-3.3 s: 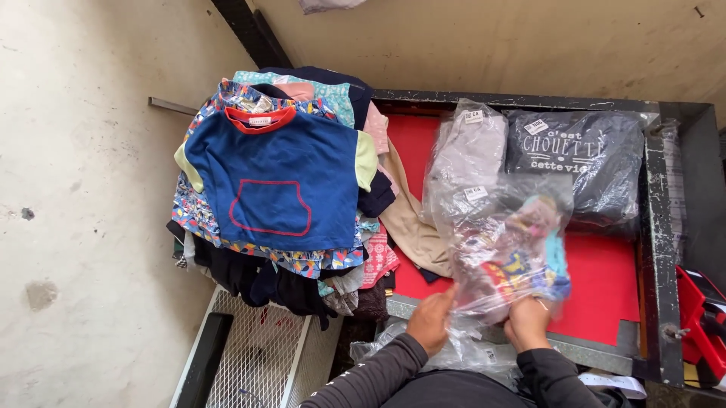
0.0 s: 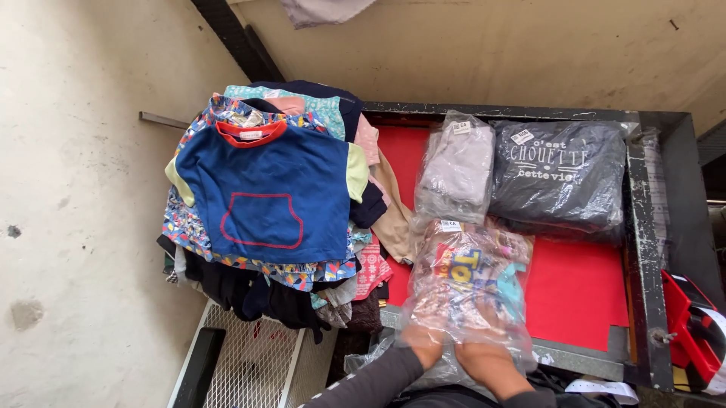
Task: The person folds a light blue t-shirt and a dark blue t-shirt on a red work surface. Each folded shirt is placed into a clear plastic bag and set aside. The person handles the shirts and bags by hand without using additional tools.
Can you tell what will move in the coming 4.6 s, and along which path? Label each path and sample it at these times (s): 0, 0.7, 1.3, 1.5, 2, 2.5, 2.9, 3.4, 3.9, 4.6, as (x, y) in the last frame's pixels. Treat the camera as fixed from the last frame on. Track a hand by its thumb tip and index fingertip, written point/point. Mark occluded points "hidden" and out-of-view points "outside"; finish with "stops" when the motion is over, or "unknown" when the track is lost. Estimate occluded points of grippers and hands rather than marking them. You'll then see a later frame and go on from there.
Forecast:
light blue Toy Story t-shirt: (467, 283) (470, 280) (517, 270) (519, 262) (468, 271) stops
clear plastic bag: (467, 288) (470, 285) (514, 277) (518, 265) (476, 275) (474, 276) stops
right hand: (453, 331)/(462, 314) (484, 328)/(484, 331) (527, 300)/(532, 273) (475, 309)/(484, 273) (517, 314)/(523, 296) (514, 374)/(522, 330) (533, 355)/(515, 329) (527, 301)/(516, 309) (542, 294)/(531, 294) (551, 277)/(540, 288)

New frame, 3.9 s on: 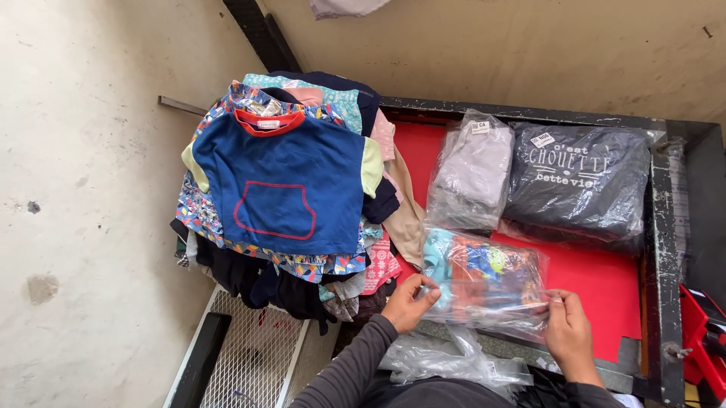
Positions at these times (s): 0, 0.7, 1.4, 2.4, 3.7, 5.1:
light blue Toy Story t-shirt: (483, 275) (483, 275) (483, 275) (483, 275) (487, 294) (484, 271)
left hand: (438, 291)/(433, 289) (432, 289)/(431, 285) (420, 253)/(419, 266) (460, 279)/(456, 246) (464, 340)/(464, 283) (460, 276)/(434, 257)
right hand: (556, 298)/(545, 298) (567, 282)/(554, 292) (559, 279)/(550, 301) (484, 286)/(492, 255) (519, 285)/(503, 287) (505, 293)/(519, 283)

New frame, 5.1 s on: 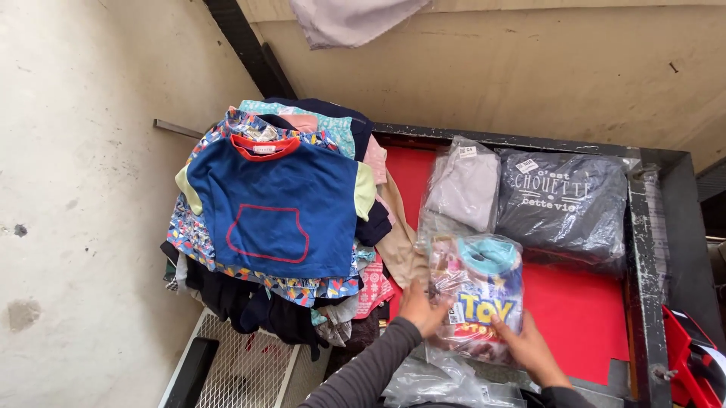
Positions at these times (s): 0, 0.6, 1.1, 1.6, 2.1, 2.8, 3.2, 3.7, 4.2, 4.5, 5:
light blue Toy Story t-shirt: (476, 295) (478, 247) (463, 181) (465, 193) stops
clear plastic bag: (476, 295) (478, 243) (462, 179) (465, 196) stops
dark blue t-shirt with red collar: (275, 204) (275, 204) (275, 204) (279, 199) (350, 258) (463, 310) (449, 321) (486, 305) (475, 332) (471, 341) (474, 355)
left hand: (453, 300)/(427, 280) (456, 288)/(438, 257) (436, 235)/(420, 204) (346, 238)/(337, 227) (447, 312)/(450, 296) (436, 282)/(451, 291) (429, 306)/(423, 280) (410, 280)/(408, 276) (441, 284)/(434, 261) (432, 301)/(437, 294) (434, 327)/(449, 325)
right hand: (497, 317)/(510, 307) (474, 299)/(499, 271) (462, 228)/(487, 205) (466, 327)/(465, 316) (486, 296)/(459, 294) (462, 379)/(442, 370) (483, 316)/(500, 300) (567, 332)/(573, 317) (519, 306)/(541, 287) (527, 320)/(530, 318) (462, 338)/(458, 306)

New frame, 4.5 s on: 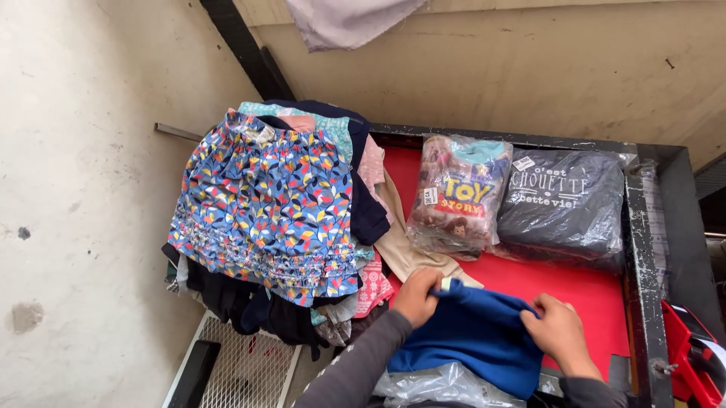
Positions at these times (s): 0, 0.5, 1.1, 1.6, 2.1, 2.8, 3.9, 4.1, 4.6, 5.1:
dark blue t-shirt with red collar: (471, 334) (473, 349) (460, 283) (460, 282) (461, 285) (463, 286) (464, 317) stops
left hand: (431, 296)/(436, 289) (434, 321)/(448, 319) (430, 293)/(426, 274) (411, 314)/(401, 311) (408, 323)/(401, 323) (422, 315)/(420, 321) (438, 335)/(426, 307) (421, 271)/(411, 253) (427, 290)/(424, 270) (441, 322)/(433, 274)
right hand: (526, 314)/(530, 312) (461, 332)/(458, 301) (497, 283)/(526, 271) (517, 320)/(524, 320) (516, 343)/(514, 341) (522, 323)/(516, 324) (492, 320)/(511, 300) (504, 289)/(518, 266) (501, 289)/(513, 265) (480, 319)/(501, 285)

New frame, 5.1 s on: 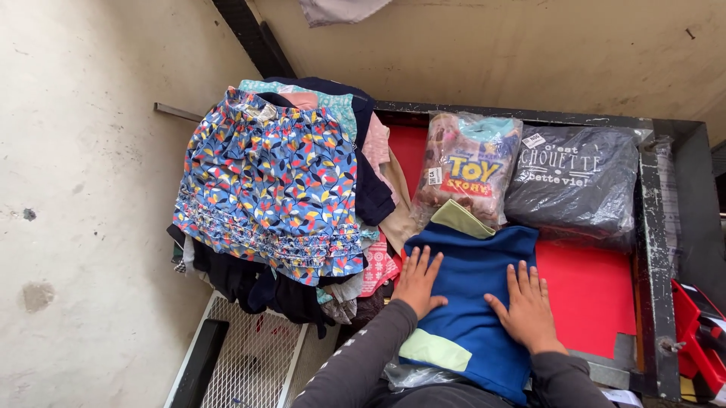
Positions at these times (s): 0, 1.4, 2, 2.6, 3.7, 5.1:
dark blue t-shirt with red collar: (468, 299) (470, 279) stops
left hand: (447, 304)/(440, 256) (412, 299)/(414, 295) (416, 299)/(409, 286) (426, 283)/(415, 293) (420, 268)/(422, 262) (426, 269)/(421, 263)
right hand: (487, 301)/(508, 268) (525, 358)/(521, 349) (519, 309)/(533, 291) (489, 331)/(490, 313) (460, 273)/(460, 267) (513, 288)/(511, 271)

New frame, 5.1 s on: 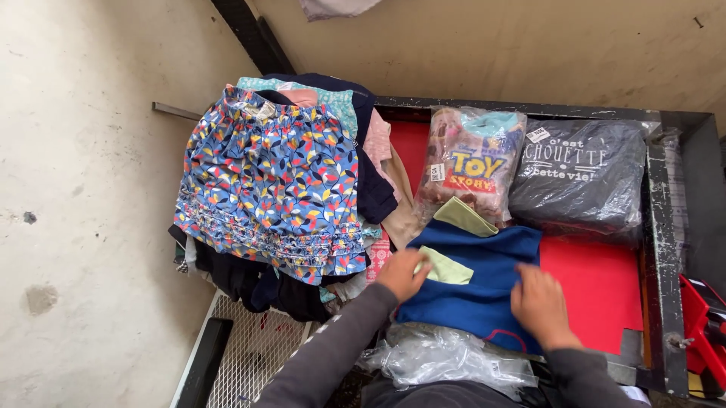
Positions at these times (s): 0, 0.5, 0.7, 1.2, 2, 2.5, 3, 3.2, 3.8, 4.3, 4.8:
dark blue t-shirt with red collar: (474, 279) (477, 281) (475, 281) (475, 292) (473, 285) (473, 275) (480, 275) (481, 275) (499, 280) (490, 280) (493, 277)
left hand: (431, 268)/(425, 261) (443, 210)/(441, 203) (435, 214)/(435, 209) (425, 269)/(425, 266) (437, 306)/(433, 289) (444, 300)/(445, 288) (454, 265)/(477, 250) (458, 259)/(473, 251) (463, 258)/(466, 247) (453, 272)/(441, 261) (449, 268)/(450, 263)
right hand: (519, 286)/(517, 269) (524, 253)/(524, 241) (526, 256)/(523, 248) (527, 280)/(521, 272) (509, 284)/(539, 294) (499, 275)/(516, 258) (491, 330)/(478, 298) (487, 322)/(480, 300) (530, 284)/(515, 285) (526, 288)/(529, 298) (527, 287)/(524, 293)

